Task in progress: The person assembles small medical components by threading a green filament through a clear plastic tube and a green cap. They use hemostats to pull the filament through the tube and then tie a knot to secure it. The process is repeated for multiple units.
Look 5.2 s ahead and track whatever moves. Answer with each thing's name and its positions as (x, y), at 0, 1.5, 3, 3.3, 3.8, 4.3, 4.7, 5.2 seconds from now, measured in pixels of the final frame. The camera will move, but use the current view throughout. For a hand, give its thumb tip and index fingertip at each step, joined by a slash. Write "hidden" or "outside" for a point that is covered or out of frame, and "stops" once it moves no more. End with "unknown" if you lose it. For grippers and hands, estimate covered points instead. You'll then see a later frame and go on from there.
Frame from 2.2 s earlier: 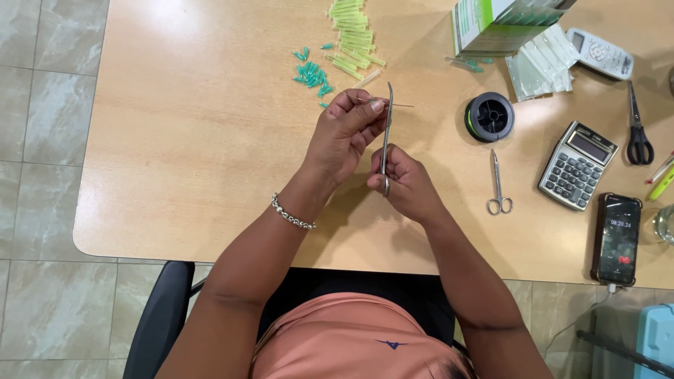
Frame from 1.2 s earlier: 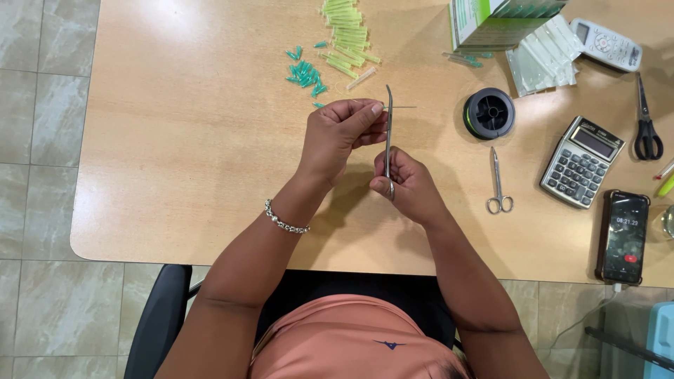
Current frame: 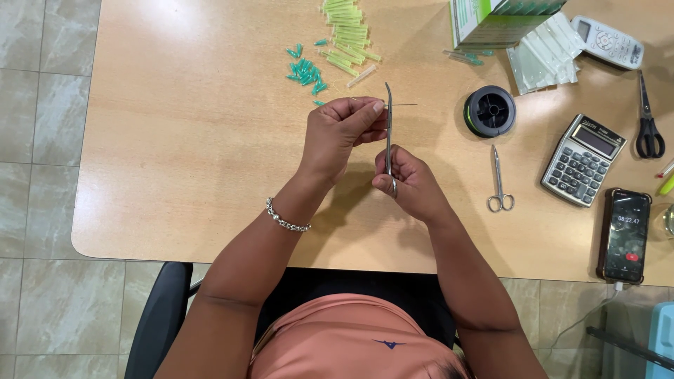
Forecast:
curved steel hemostat: (389, 139) (394, 146) (374, 203) (383, 207) stops
thin metal needle: (401, 104) (399, 113) (393, 96) (404, 139) (427, 174) hidden hidden hidden
left hand: (381, 104)/(381, 109) (380, 109)/(385, 117) (368, 98)/(375, 103) (394, 131)/(396, 140) (422, 167)/(418, 176) (254, 87)/(254, 84) (221, 81)/(218, 72) (406, 153)/(414, 140)
right hand: (371, 177)/(375, 170) (396, 193)/(380, 188) (400, 242)/(400, 195) (417, 185)/(423, 168) (442, 170)/(441, 172) (625, 144)/(630, 148) (626, 145)/(632, 141) (417, 134)/(422, 129)

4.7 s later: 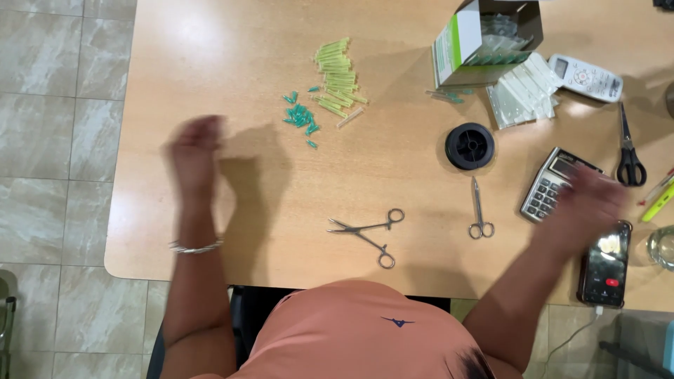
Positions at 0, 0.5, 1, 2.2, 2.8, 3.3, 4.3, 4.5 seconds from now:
left hand: (225, 127)/(222, 120) (381, 189)/(388, 178) (372, 192)/(378, 188) (386, 205)/(387, 199) stops
right hand: (586, 178)/(590, 176) (395, 168)/(399, 164) (381, 192)/(390, 192) (391, 196)/(411, 175) (390, 192)/(406, 170) (394, 186)/(409, 169) stops

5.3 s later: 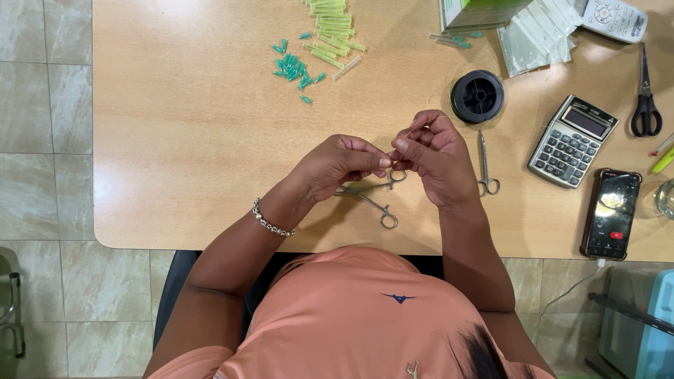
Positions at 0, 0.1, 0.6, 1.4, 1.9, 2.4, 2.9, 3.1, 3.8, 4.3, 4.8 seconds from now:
curved steel hemostat: (366, 195) (366, 195) (366, 195) (366, 195) (366, 195) (368, 194) (376, 195) (405, 182) (408, 159) stops
thin metal needle: (392, 160) (392, 160) (393, 160) (394, 161) (389, 152) (382, 135) (384, 127) (381, 117) (403, 141) stops
thin green filament: hidden hidden hidden hidden (392, 154) (408, 132) (426, 108) (434, 98) (447, 99) (440, 89) (438, 89)
left hand: (386, 164)/(389, 160) (386, 164)/(388, 160) (386, 165)/(389, 160) (388, 166)/(391, 161) (385, 155)/(386, 151) (380, 142)/(380, 139) (382, 131)/(383, 128) (381, 125)/(381, 122) (399, 145)/(402, 138) stops
right hand: (400, 141)/(415, 127) (399, 143)/(414, 129) (398, 142)/(414, 130) (401, 140)/(416, 129) (403, 148)/(414, 132) (396, 219)/(391, 185) (403, 213)/(403, 194) (398, 223)/(407, 196) (445, 200)/(384, 192) (437, 198)/(389, 196) (441, 197)/(393, 199)

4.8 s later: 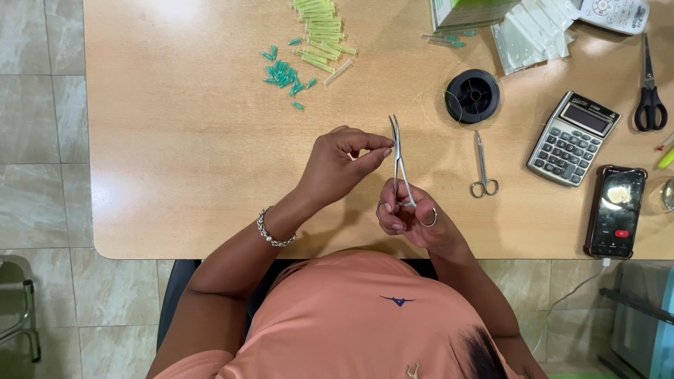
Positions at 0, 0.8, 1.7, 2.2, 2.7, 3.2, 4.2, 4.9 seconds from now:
thin metal needle: (394, 147) (393, 149) (384, 135) (390, 145) stops
thin green filament: (428, 95) (420, 94) (414, 112) (428, 123) (427, 127) stops
right hand: (434, 205)/(388, 206) (412, 207)/(390, 216) (442, 199)/(378, 207) (444, 190)/(384, 207) (435, 192)/(387, 209) stops

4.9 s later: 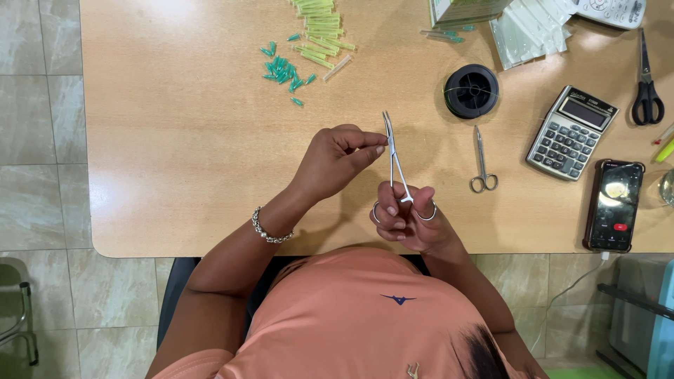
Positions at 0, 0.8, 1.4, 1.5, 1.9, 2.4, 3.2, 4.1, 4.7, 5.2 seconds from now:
curved steel hemostat: (395, 164) (395, 165) (395, 167) (394, 167) (405, 179) (410, 202) (382, 252) stops
thin green filament: (424, 125) (424, 127) (425, 128) (425, 128) (420, 132) (412, 160) (400, 198) (402, 200) (396, 187) (398, 192)
left hand: (380, 150)/(387, 139) (381, 153)/(386, 146) (379, 155)/(386, 147) (379, 155)/(386, 148) (378, 148)/(387, 135) (371, 155)/(373, 144) (401, 204)/(401, 201) (396, 203)/(400, 196) (386, 175)/(396, 164) (388, 198)/(403, 182)
right hand: (434, 188)/(393, 211) (432, 194)/(399, 215) (430, 196)/(398, 217) (426, 198)/(398, 218) (385, 216)/(383, 202) (403, 230)/(415, 188) (404, 192)/(408, 191) (412, 186)/(413, 192) (402, 192)/(404, 197) (415, 191)/(414, 186)

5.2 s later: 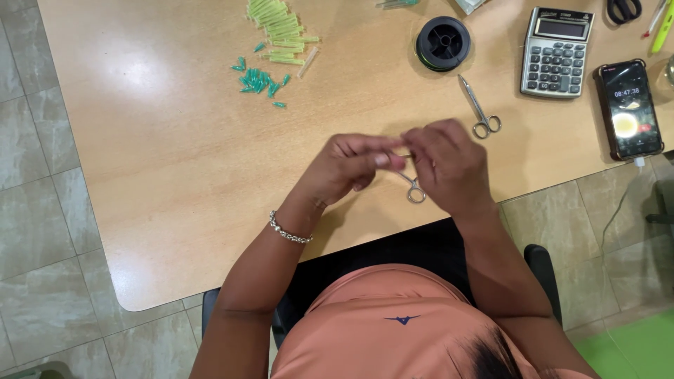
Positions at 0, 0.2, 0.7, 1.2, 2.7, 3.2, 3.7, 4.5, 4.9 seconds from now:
thin green filament: (396, 149) (378, 147) (385, 145) (385, 146) (393, 138) (391, 137) (390, 135) (393, 169) (399, 155)
left hand: (388, 159)/(398, 139) (376, 138)/(383, 116) (384, 146)/(390, 121) (385, 147)/(391, 125) (396, 156)/(399, 136) (394, 150)/(396, 133) (395, 151)/(395, 133) (389, 176)/(390, 147) (401, 159)/(402, 149)
right hand: (412, 141)/(409, 138) (402, 153)/(396, 155) (399, 155)/(396, 159) (400, 156)/(396, 160) (425, 133)/(425, 135) (409, 145)/(405, 150) (405, 153)/(401, 152) (401, 168)/(402, 169) (406, 155)/(405, 154)

